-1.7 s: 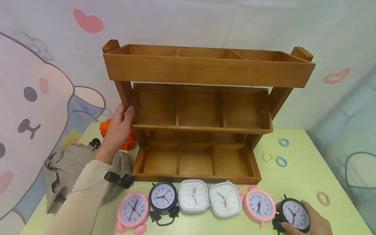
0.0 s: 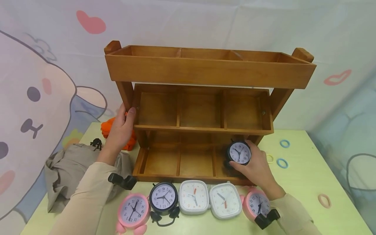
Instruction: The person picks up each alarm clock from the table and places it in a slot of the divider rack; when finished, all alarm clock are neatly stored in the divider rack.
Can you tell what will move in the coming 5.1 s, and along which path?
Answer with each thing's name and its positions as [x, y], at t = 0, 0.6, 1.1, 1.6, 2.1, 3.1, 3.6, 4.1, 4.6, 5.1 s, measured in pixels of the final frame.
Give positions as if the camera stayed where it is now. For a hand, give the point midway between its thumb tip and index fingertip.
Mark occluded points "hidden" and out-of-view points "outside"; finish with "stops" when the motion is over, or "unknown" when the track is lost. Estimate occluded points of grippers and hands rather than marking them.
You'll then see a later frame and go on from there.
black twin-bell alarm clock: [240, 153] [231, 159] stops
pink twin-bell alarm clock: [258, 205] [258, 205] [258, 205] [258, 205] [260, 207] [270, 198] [230, 168] [200, 155] [196, 161] [198, 162]
right hand: [234, 150] [228, 155] [239, 154] [272, 177] [254, 200] [262, 192] [226, 165] [196, 154] [193, 160] [196, 159]

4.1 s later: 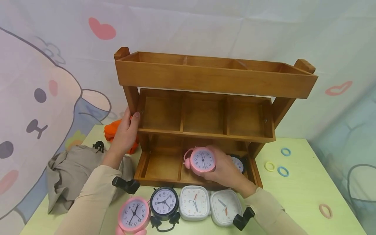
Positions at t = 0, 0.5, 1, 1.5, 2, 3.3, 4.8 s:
pink twin-bell alarm clock: [203, 160] [198, 166] stops
white square alarm clock: [226, 207] [226, 207] [226, 207] [226, 207] [226, 207] [225, 207] [166, 159]
right hand: [198, 159] [195, 165] [197, 164] [215, 158] [231, 178] [221, 200] [168, 156]

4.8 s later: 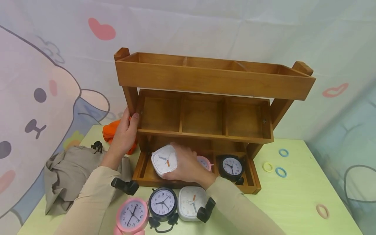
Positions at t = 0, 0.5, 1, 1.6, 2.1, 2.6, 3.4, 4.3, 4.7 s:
white square alarm clock: [192, 203] [192, 203] [192, 203] [192, 203] [192, 203] [192, 203] [194, 204] [212, 197] [252, 147]
right hand: [167, 157] [161, 158] [161, 160] [175, 154] [206, 175] [198, 194] [195, 199] [213, 192] [251, 151]

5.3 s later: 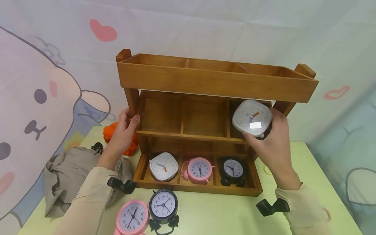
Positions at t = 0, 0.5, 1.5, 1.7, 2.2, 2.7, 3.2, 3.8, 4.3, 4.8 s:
black twin-bell alarm clock: [163, 204] [163, 204] [163, 204] [163, 204] [163, 205] [162, 205] [173, 201] [207, 131] [211, 108] [205, 112]
right hand: [250, 120] [243, 124] [212, 162] [187, 183] [160, 202] [160, 199] [169, 196] [201, 133] [206, 109] [200, 114]

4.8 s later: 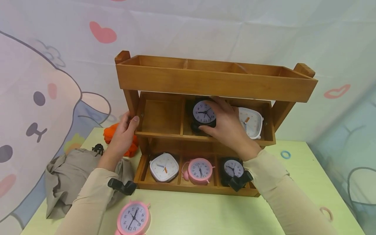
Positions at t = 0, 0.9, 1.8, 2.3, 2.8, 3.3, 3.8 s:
pink twin-bell alarm clock: [133, 219] [133, 219] [133, 219] [134, 218] [137, 216] [160, 184] [162, 131]
right hand: [200, 115] [197, 123] [143, 204] [137, 213] [139, 210] [160, 181] [164, 132]

